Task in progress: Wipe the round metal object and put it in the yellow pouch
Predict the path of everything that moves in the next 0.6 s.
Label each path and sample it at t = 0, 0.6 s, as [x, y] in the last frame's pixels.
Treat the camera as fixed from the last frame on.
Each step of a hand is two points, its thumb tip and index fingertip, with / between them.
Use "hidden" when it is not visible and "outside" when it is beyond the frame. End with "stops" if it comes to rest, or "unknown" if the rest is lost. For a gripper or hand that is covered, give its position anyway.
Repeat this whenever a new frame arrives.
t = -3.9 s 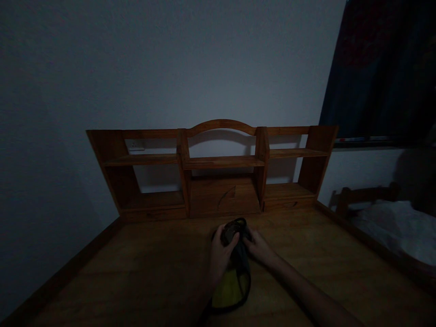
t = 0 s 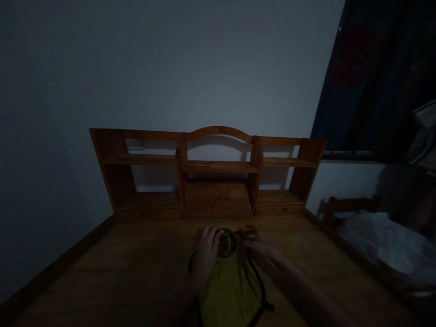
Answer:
round shiny metal object: [225, 243] [231, 228]
yellow cloth pouch with black trim: [231, 284] [244, 282]
left hand: [219, 233]/[224, 233] [226, 217]/[226, 222]

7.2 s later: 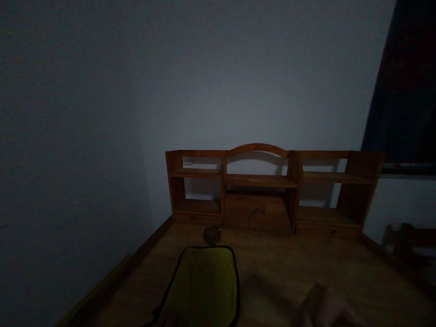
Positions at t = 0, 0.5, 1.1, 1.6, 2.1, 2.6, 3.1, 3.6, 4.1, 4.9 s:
round shiny metal object: [213, 235] [213, 235] [213, 234] [256, 239] [264, 252] [270, 261] [262, 250] [263, 251] stops
yellow cloth pouch with black trim: [202, 286] [270, 282] [270, 278] [275, 269] [276, 286] [274, 299] [273, 297] stops

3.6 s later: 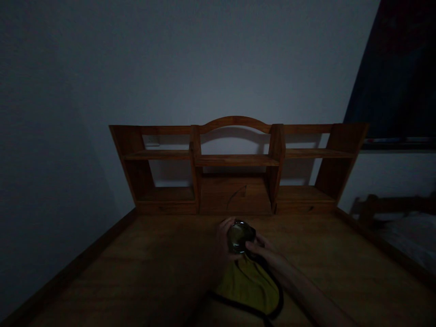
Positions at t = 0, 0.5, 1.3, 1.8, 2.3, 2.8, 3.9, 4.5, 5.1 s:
round shiny metal object: [239, 238] [242, 239] [241, 239] [240, 240] [239, 238] [237, 236] [256, 265] [238, 241] [246, 250]
yellow cloth pouch with black trim: [248, 280] [248, 280] [250, 279] [249, 281] [244, 272] [243, 272] [242, 259] [250, 276] [254, 281]
left hand: [246, 252]/[233, 222] [245, 253]/[239, 224] [241, 245]/[250, 233] [248, 255]/[238, 224] [242, 251]/[234, 223] [234, 239]/[230, 221] [257, 287]/[256, 245] [246, 252]/[237, 223] [254, 266]/[247, 231]
right hand: [247, 244]/[242, 229] [246, 246]/[242, 231] [250, 238]/[245, 239] [255, 239]/[247, 234] [247, 256]/[245, 225] [243, 260]/[242, 224] [263, 228]/[255, 228] [251, 242]/[246, 224] [256, 244]/[250, 238]

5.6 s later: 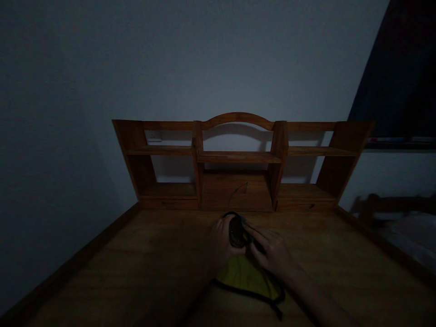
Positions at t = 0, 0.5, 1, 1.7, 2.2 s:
round shiny metal object: [237, 233] [236, 235] [235, 232] [244, 242] [246, 241]
left hand: [246, 246]/[236, 217] [244, 245]/[237, 218] [243, 245]/[235, 216] [251, 254]/[244, 222] [253, 256]/[247, 225]
right hand: [253, 244]/[244, 225] [246, 248]/[241, 244] [248, 245]/[243, 240] [260, 227]/[247, 218] [250, 237]/[248, 221]

